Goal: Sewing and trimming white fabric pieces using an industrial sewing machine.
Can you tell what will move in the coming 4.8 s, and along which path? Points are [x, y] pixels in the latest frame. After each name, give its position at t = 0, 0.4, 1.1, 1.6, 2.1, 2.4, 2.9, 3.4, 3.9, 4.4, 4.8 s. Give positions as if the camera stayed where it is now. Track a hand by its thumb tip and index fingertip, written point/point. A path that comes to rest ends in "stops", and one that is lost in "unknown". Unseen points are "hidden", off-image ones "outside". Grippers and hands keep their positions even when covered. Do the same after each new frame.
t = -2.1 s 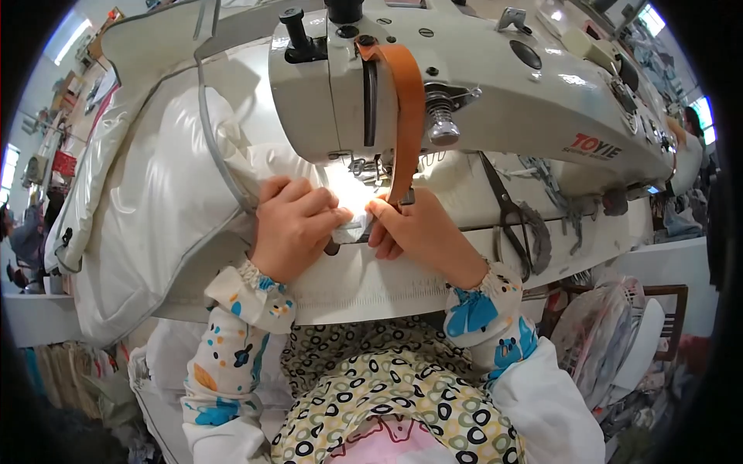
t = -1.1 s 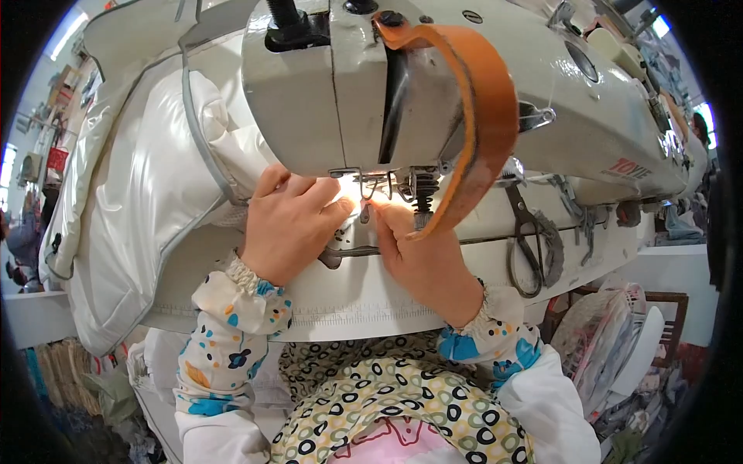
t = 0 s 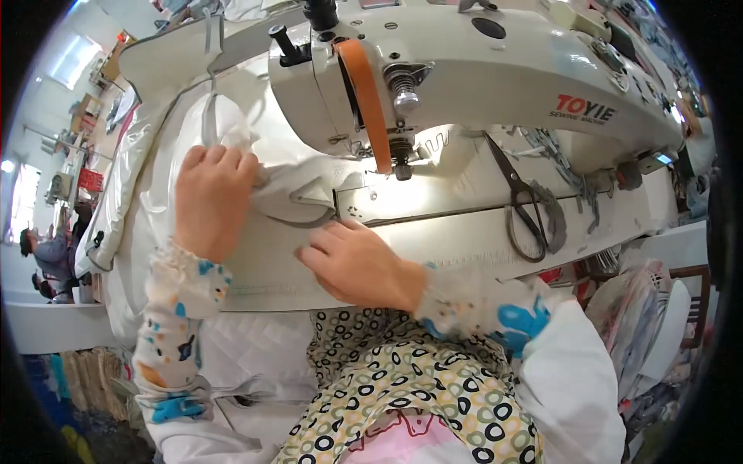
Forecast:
white padded cover with grey binding: [168, 180] [197, 205] [200, 196] [189, 185] [191, 177] [199, 192] [199, 190] [203, 187] [205, 186] [196, 188] [189, 192]
large black scissors: [518, 189] [518, 189] [518, 189] [518, 189] [518, 189] [518, 189] [518, 189] [502, 224] [413, 261] [519, 204] [524, 204]
left hand: [250, 171]/[248, 163] [299, 311]/[298, 304] [309, 239]/[344, 213] [301, 201]/[322, 178] [337, 190]/[334, 187] [368, 216]/[357, 206] [353, 205]/[360, 199] [358, 200]/[360, 201] [357, 205]/[360, 205] [356, 203]/[356, 203] [355, 202]/[355, 200]
right hand: [321, 260]/[310, 247] [305, 252]/[297, 225] [361, 289]/[371, 274] [363, 237]/[367, 228] [331, 291]/[324, 279] [309, 274]/[301, 256] [447, 259]/[436, 236] [509, 249]/[517, 228] [424, 250]/[397, 302] [487, 230]/[495, 197] [379, 182]/[377, 202]

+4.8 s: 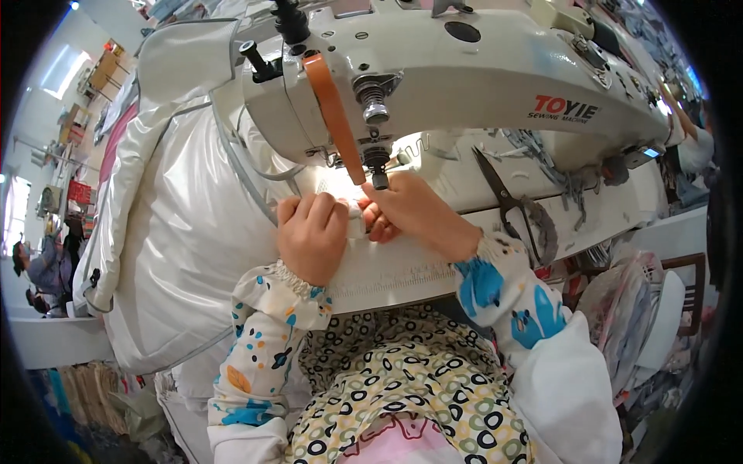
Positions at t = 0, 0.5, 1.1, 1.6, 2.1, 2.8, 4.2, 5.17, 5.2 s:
white padded cover with grey binding: [174, 206] [179, 211] [174, 209] [172, 206] [167, 208] [171, 194] [165, 196] [156, 213] [157, 213]
left hand: [338, 210]/[338, 209] [347, 230]/[349, 220] [332, 204]/[329, 196] [336, 233]/[331, 231] [338, 228]/[341, 220] [328, 203]/[333, 191] [327, 192]/[333, 182] [349, 180]/[353, 170] [349, 181]/[353, 170]
right hand: [361, 189]/[360, 210] [365, 205]/[372, 203] [370, 228]/[376, 219] [284, 283]/[272, 270] [366, 224]/[362, 216] [372, 211]/[371, 201] [402, 163]/[402, 153] [437, 153]/[438, 158] [438, 152]/[437, 157]

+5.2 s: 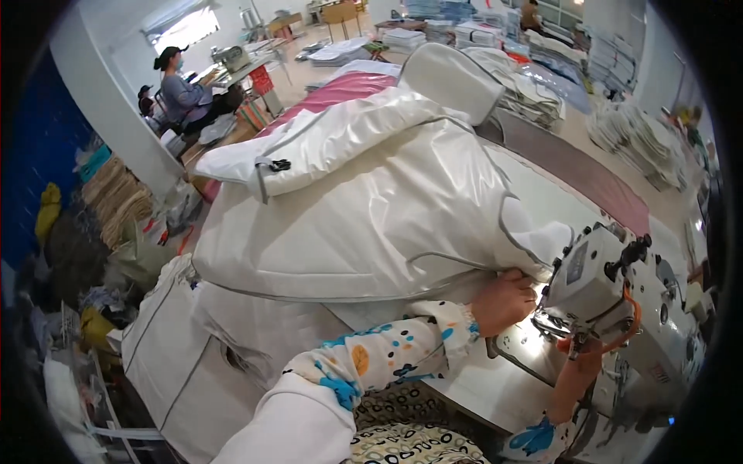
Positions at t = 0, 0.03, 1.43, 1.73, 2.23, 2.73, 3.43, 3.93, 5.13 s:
white padded cover with grey binding: [366, 191] [366, 192] [364, 190] [386, 187] [386, 187] [386, 187] [386, 187] [386, 187] [362, 182]
large black scissors: [588, 404] [588, 404] [588, 404] [588, 404] [588, 404] [584, 406] [518, 356] [559, 398] [574, 406]
left hand: [520, 313]/[528, 308] [520, 313]/[528, 309] [529, 212]/[530, 213] [538, 253]/[557, 244] [524, 290]/[531, 286] [508, 265]/[512, 267] [504, 265]/[510, 264] [443, 317]/[457, 297] [239, 277]/[240, 272]
right hand: [578, 341]/[574, 343] [580, 340]/[575, 342] [580, 366]/[580, 363] [574, 357]/[571, 357] [571, 343]/[573, 333] [575, 427]/[585, 417] [544, 353]/[481, 373] [548, 426]/[571, 410] [393, 275]/[402, 266]

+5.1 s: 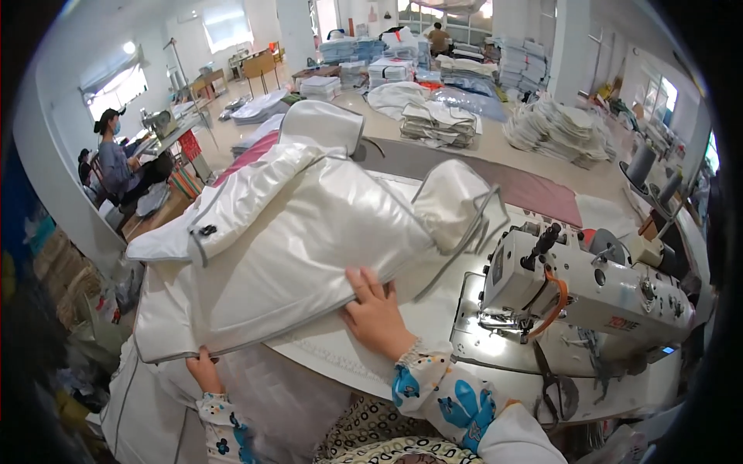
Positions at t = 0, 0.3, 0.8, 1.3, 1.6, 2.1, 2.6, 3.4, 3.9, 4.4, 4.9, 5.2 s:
white padded cover with grey binding: [296, 238] [297, 243] [363, 166] hidden hidden hidden hidden hidden hidden hidden hidden hidden
white quilted fabric panel: [279, 400] [279, 400] [279, 400] [279, 400] [279, 400] [244, 397] [225, 389] [184, 330] [261, 181] [300, 302] [305, 327] [312, 324]
white satin panel with grey seams: [145, 418] [145, 418] [145, 418] [145, 418] [145, 418] [145, 418] [145, 418] [145, 418] [145, 418] [145, 418] [175, 452] [177, 451]
left hand: [200, 345]/[200, 340] [181, 327]/[183, 329] [310, 206]/[306, 197] [357, 249]/[359, 239] [308, 391]/[299, 369] [270, 432]/[266, 429] [288, 400]/[298, 401] [148, 360]/[158, 352] [146, 275]/[161, 270] [175, 336]/[186, 332] outside/[262, 457] [282, 446]/[279, 438]
right hand: [341, 316]/[347, 307] [322, 346]/[320, 335] [325, 322]/[337, 283] [342, 313]/[348, 278] [337, 339]/[337, 307] [356, 362]/[311, 325] [349, 365]/[309, 328] [329, 352]/[319, 336] [310, 378]/[316, 373] [385, 396]/[358, 380] [403, 381]/[365, 370] [406, 381]/[368, 370]

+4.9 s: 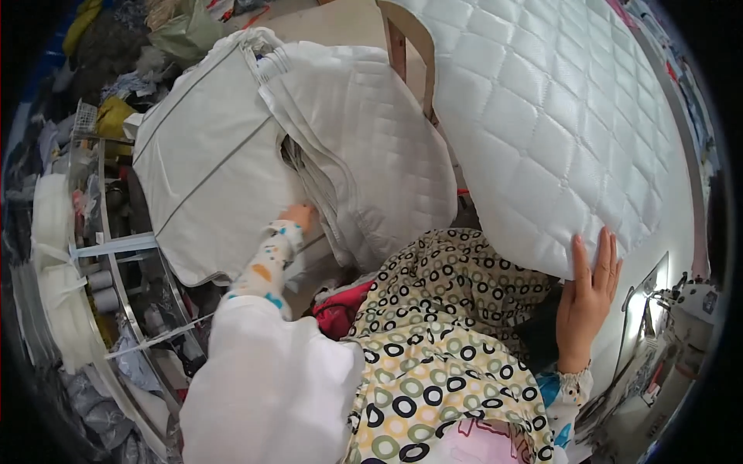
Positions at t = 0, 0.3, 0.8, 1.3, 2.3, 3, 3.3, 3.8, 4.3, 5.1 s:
white quilted fabric panel: [546, 128] [547, 131] [545, 88] [545, 88] [545, 88] [545, 88] [545, 88] hidden hidden hidden
white satin panel with grey seams: [215, 168] [220, 170] [215, 167] [300, 220] outside [666, 130] [675, 167] [680, 202] [688, 252] [696, 272]
left hand: [303, 220]/[307, 210] [342, 212]/[345, 202] [294, 240]/[294, 238] [267, 101]/[259, 111] unknown
right hand: [582, 279]/[578, 237] [585, 283]/[580, 240] [584, 293]/[586, 248] [390, 414]/[377, 396] [500, 410]/[474, 395] [508, 265]/[513, 245] [500, 311]/[498, 294] [581, 359]/[577, 349] [606, 291]/[622, 275] [633, 282]/[630, 279]

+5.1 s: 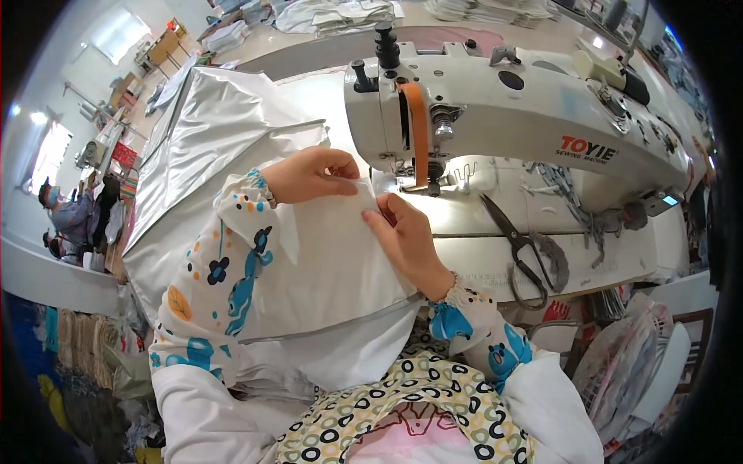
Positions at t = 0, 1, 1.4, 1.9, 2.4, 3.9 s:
white satin panel with grey seams: [255, 215] [275, 206] [270, 209] [269, 211] [270, 209] [276, 194]
left hand: [347, 195]/[349, 184] [392, 194]/[388, 191] [385, 190]/[386, 184] [383, 173]/[383, 163] [385, 167]/[384, 154] [390, 254]/[398, 218]
right hand: [369, 214]/[372, 211] [393, 227]/[400, 207] [397, 232]/[401, 212] [396, 210]/[402, 214] [446, 171]/[449, 161] [382, 331]/[369, 312]

